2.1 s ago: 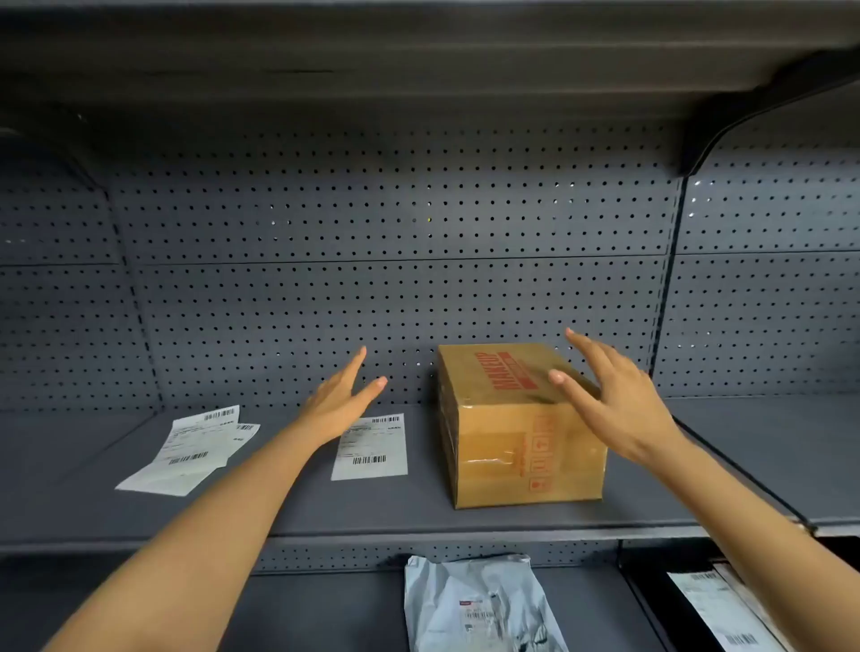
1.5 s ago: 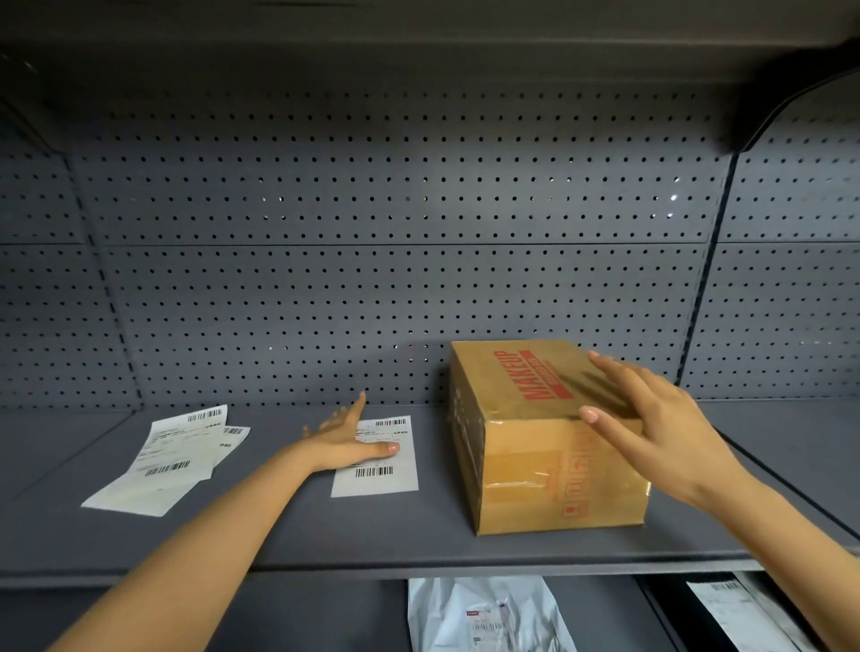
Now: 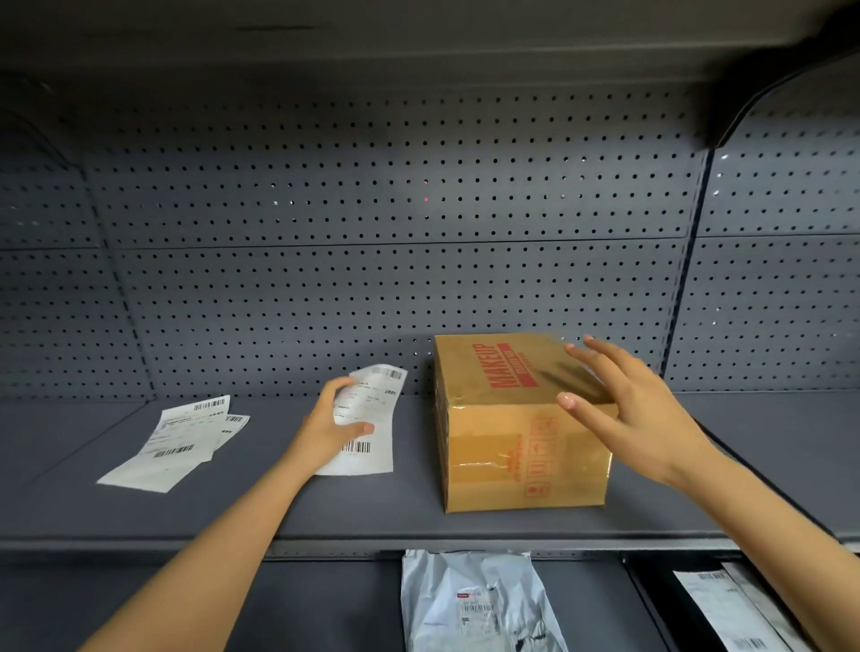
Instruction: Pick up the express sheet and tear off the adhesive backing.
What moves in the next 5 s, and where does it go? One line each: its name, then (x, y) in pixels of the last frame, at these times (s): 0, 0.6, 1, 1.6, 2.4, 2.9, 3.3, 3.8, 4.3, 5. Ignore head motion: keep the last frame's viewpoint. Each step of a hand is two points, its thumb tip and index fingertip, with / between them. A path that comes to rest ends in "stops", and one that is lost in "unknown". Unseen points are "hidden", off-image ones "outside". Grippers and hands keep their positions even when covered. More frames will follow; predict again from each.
white printed shipping label: (368, 419) (427, 341) (583, 397) (610, 429) (580, 417) (613, 471) (634, 457) (617, 450) (554, 374) (517, 339)
translucent white backing paper: hidden hidden hidden hidden hidden hidden hidden (785, 517) outside hidden
left hand: (374, 427)/(359, 383) (418, 340)/(381, 279) (539, 392)/(510, 307) (564, 423)/(536, 325) (535, 410)/(512, 326) (608, 362)/(577, 369) (605, 369)/(580, 390) (549, 358)/(560, 393) (488, 347)/(483, 380) (417, 340)/(439, 351)
right hand: (563, 396)/(561, 340) (622, 377)/(607, 317) (624, 325)/(604, 312) (626, 328)/(608, 341) (607, 342)/(591, 352) (583, 340)/(574, 351) (563, 372)/(554, 376) (567, 362)/(563, 379) (616, 343)/(612, 362) (700, 326)/(693, 333)

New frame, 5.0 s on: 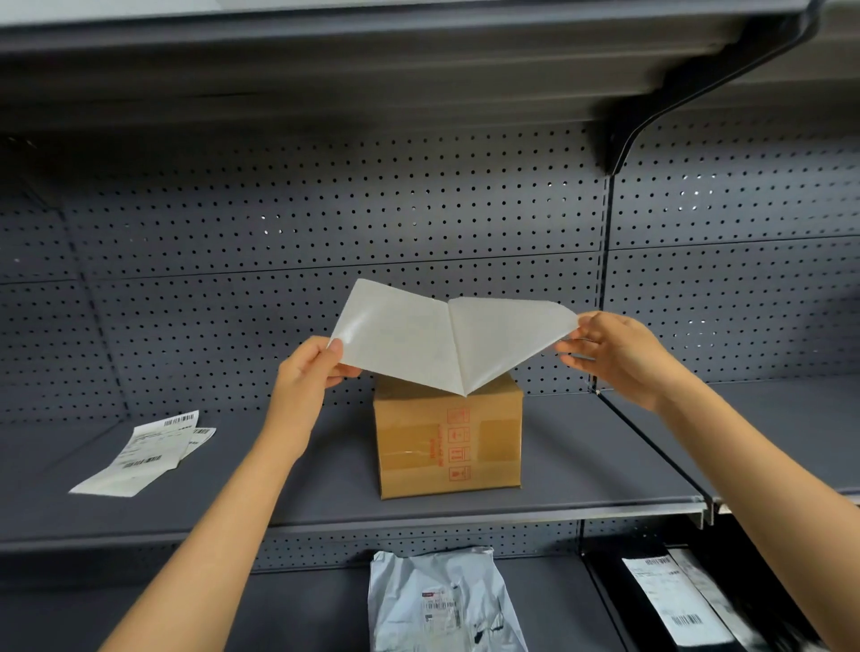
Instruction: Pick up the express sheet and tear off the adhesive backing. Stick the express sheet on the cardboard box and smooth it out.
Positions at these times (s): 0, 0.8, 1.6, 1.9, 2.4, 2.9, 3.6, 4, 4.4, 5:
white printed shipping label: (400, 337) (410, 341) (410, 357) (411, 358) (424, 351) (406, 348) (419, 317) (439, 311) (432, 308) (438, 354)
translucent white backing paper: (508, 336) (596, 343) (561, 424) (544, 432) stops
left hand: (338, 344)/(354, 353) (342, 340)/(365, 340) (343, 354)/(365, 353) (346, 355)/(369, 353) (359, 345)/(382, 339) (361, 344)/(380, 332) (387, 325)/(395, 310) (396, 306)/(405, 324) (397, 305)/(401, 322) (398, 332)/(397, 355)
right hand: (575, 323)/(564, 329) (644, 348)/(635, 341) (595, 406)/(586, 407) (604, 404)/(598, 411) (512, 338)/(509, 319) (461, 392)/(459, 392) (456, 320)/(461, 331) (456, 316)/(460, 322) (464, 306)/(458, 314) (466, 333)/(468, 329)

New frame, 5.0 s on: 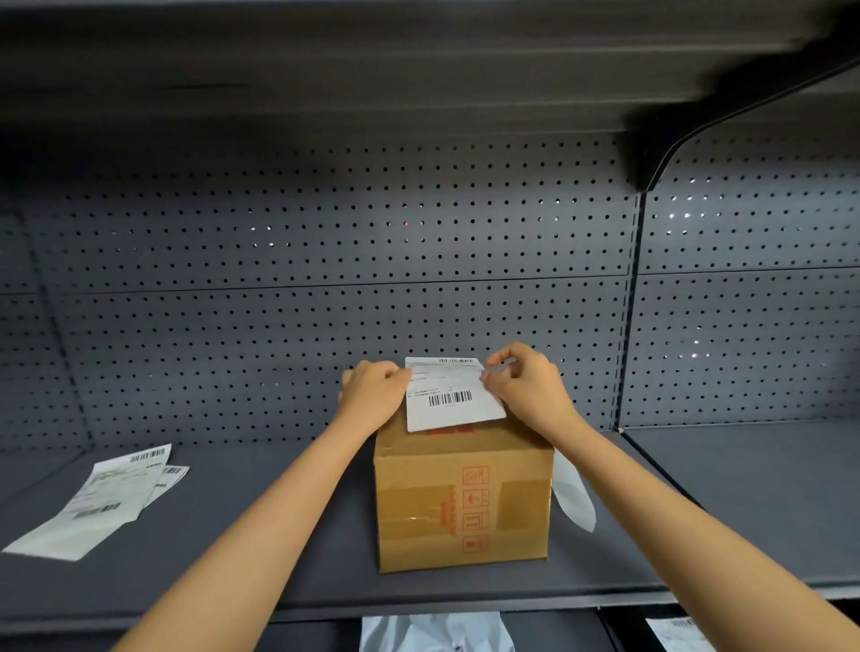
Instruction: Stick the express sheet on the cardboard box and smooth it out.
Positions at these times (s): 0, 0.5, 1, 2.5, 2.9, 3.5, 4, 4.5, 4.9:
white printed shipping label: (450, 393) (449, 404) stops
left hand: (403, 365)/(401, 391) (407, 385)/(400, 411) (412, 388)/(399, 412) (397, 406)/(431, 408) (424, 388)/(452, 393) (418, 377)/(444, 386) (394, 375)/(417, 383) (412, 410)/(441, 427) (416, 411)/(446, 430)
right hand: (483, 370)/(487, 366) (478, 394)/(481, 390) (480, 397)/(480, 397) (480, 403)/(468, 410) (458, 379)/(442, 390) (453, 376)/(442, 396) (477, 370)/(502, 394) (471, 410)/(457, 436) (474, 405)/(491, 437)

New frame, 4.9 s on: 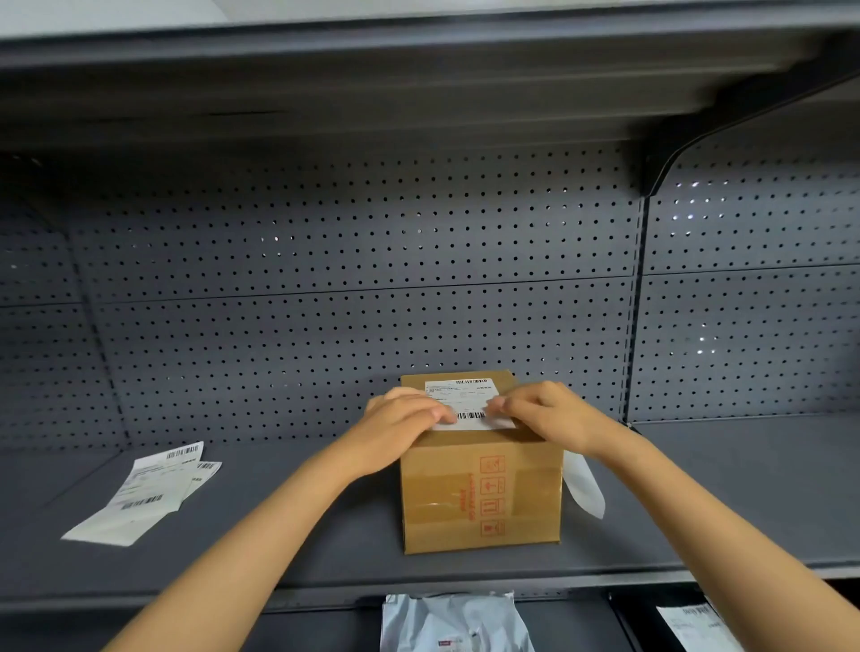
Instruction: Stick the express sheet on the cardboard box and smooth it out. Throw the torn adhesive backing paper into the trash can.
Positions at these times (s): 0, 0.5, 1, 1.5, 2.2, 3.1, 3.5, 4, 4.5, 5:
translucent white backing paper: (583, 485) (583, 485) (583, 485) (583, 485) (574, 464) (674, 393) outside hidden hidden outside
left hand: (436, 407)/(464, 423) (401, 412)/(436, 434) (390, 415)/(419, 431) (430, 402)/(444, 381) (490, 358)/(497, 336) (584, 352)/(600, 327) (826, 414)/(855, 382) outside outside outside
right hand: (489, 400)/(505, 430) (516, 413)/(504, 434) (524, 418)/(541, 436) (572, 409)/(558, 411) (556, 476)/(574, 451) (709, 426)/(709, 394) outside unknown

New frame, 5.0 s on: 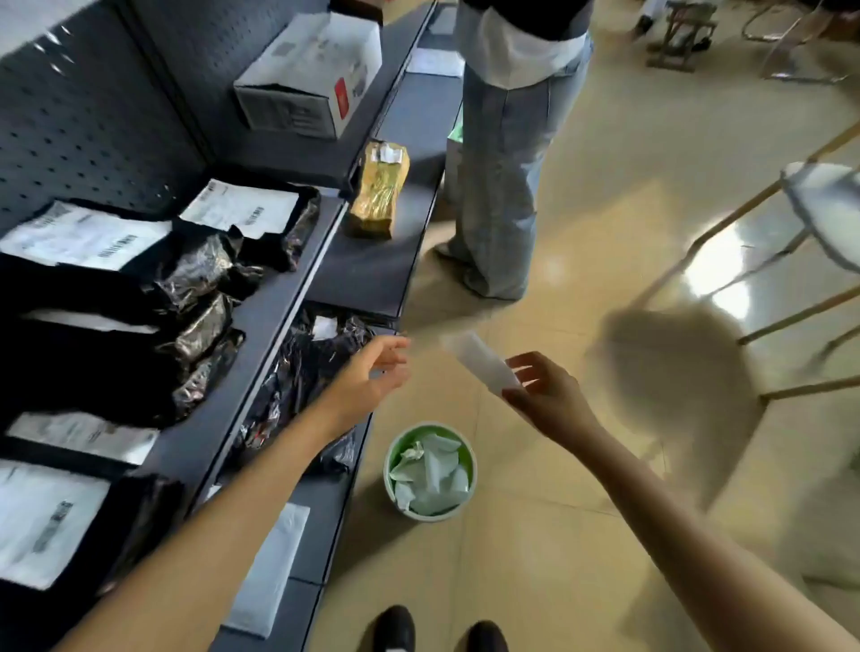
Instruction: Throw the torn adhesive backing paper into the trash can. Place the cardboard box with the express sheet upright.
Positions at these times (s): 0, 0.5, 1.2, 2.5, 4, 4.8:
translucent white backing paper: (481, 363) (451, 452) (421, 473) (412, 574) hidden hidden
left hand: (415, 372)/(416, 346) (390, 432)/(389, 419) (386, 462)/(390, 450) (352, 141)/(346, 70) unknown
right hand: (501, 386)/(502, 365) (452, 463)/(457, 449) (417, 476)/(429, 465) (528, 138)/(527, 65) unknown

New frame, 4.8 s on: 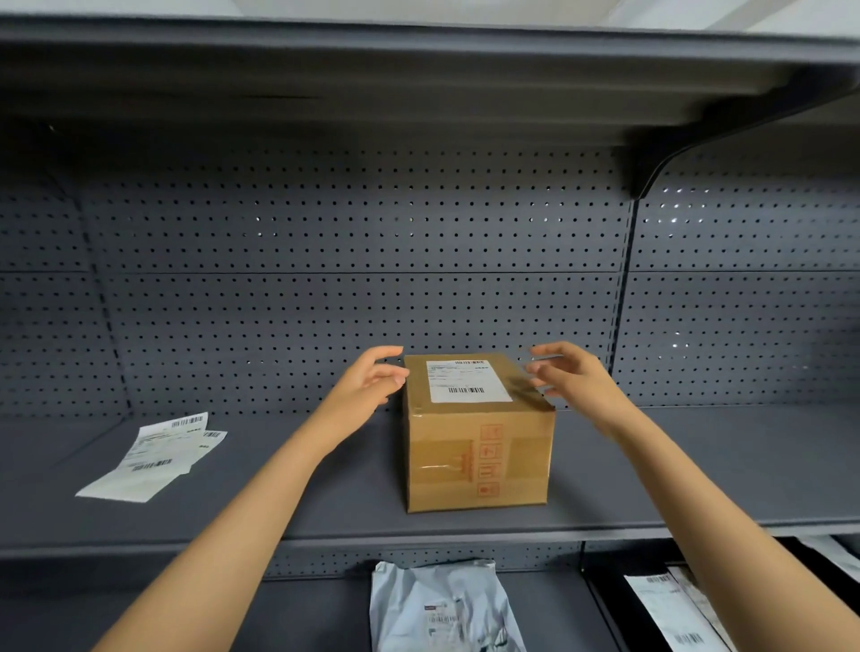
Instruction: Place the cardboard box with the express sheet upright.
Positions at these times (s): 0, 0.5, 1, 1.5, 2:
white printed shipping label: (465, 380) (465, 380) (467, 374) (473, 406) (472, 408)
brown cardboard box with red print: (477, 434) (478, 432) (470, 374) (476, 397) (474, 398)
left hand: (403, 373)/(407, 348) (424, 388)/(434, 400) (423, 402)/(406, 350) (417, 424)/(404, 376) (409, 434)/(407, 393)
right hand: (530, 364)/(526, 354) (530, 389)/(519, 416) (525, 411)/(516, 368) (529, 441)/(527, 393) (530, 451)/(530, 411)

